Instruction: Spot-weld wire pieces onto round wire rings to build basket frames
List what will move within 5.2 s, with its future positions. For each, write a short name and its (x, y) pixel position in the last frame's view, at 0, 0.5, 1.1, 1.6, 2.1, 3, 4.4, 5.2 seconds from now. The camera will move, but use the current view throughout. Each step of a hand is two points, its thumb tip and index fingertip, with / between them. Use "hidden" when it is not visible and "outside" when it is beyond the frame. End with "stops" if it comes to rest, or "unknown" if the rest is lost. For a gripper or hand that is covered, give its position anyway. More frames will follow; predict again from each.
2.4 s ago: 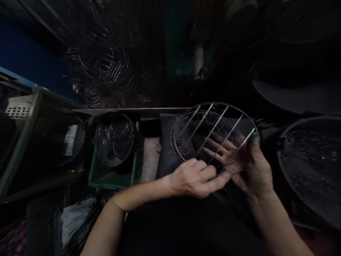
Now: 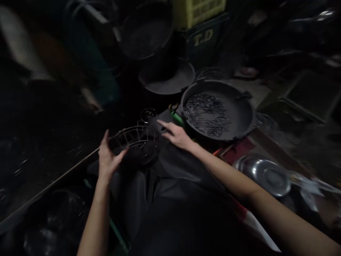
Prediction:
round wire grate with parallel bars: (135, 139) (147, 142) (155, 137) (150, 130) (144, 121) (140, 115) (150, 141) (152, 132)
round wire basket frame: (136, 145) (149, 146) (157, 141) (153, 132) (147, 124) (144, 118) (152, 146) (155, 135)
short wire piece: hidden hidden (162, 132) (153, 130) (148, 123) (144, 118) hidden hidden
left hand: (134, 146)/(114, 129) (141, 150)/(123, 129) (148, 148)/(138, 130) (144, 143)/(131, 125) (141, 137)/(126, 129) (139, 130)/(123, 126) (147, 154)/(134, 136) (144, 147)/(139, 128)

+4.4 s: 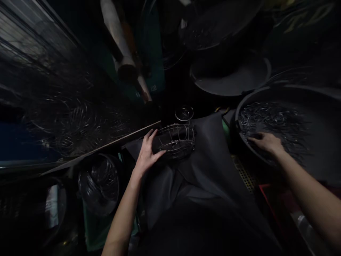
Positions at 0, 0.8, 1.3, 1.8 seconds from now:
round wire grate with parallel bars: (174, 138) (179, 130) (178, 123) (180, 117)
round wire basket frame: (175, 143) (180, 134) (179, 126) (180, 119)
left hand: (168, 149)/(160, 129) (167, 142)/(167, 123) (166, 135)/(169, 121) (169, 133)/(170, 118)

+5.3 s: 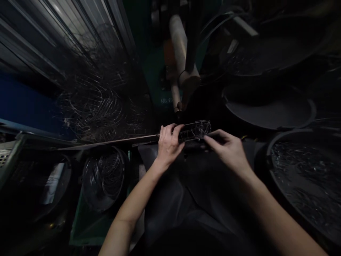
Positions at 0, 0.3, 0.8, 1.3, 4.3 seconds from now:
round wire grate with parallel bars: (192, 131) (191, 128) (195, 124) (196, 121) (193, 135)
round wire basket frame: (192, 134) (191, 131) (195, 126) (196, 123) (192, 138)
left hand: (179, 139)/(182, 125) (180, 139)/(182, 125) (182, 137)/(184, 122) (184, 133)/(185, 119) (179, 143)/(184, 126)

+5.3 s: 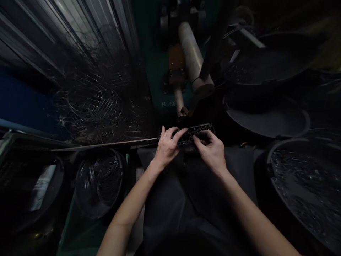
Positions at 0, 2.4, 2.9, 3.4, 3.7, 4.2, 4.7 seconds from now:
round wire grate with parallel bars: (194, 133) (190, 153) (189, 143) (191, 137) (188, 134) (194, 132) (194, 129)
round wire basket frame: (194, 136) (190, 158) (189, 148) (191, 141) (188, 137) (194, 135) (194, 132)
short wire piece: hidden hidden hidden (210, 145) (191, 134) (192, 133) (192, 130)
left hand: (178, 142)/(186, 129) (177, 172)/(166, 145) (176, 155)/(169, 132) (176, 146)/(183, 129) (173, 143)/(182, 128) (179, 143)/(185, 128) (177, 139)/(185, 125)

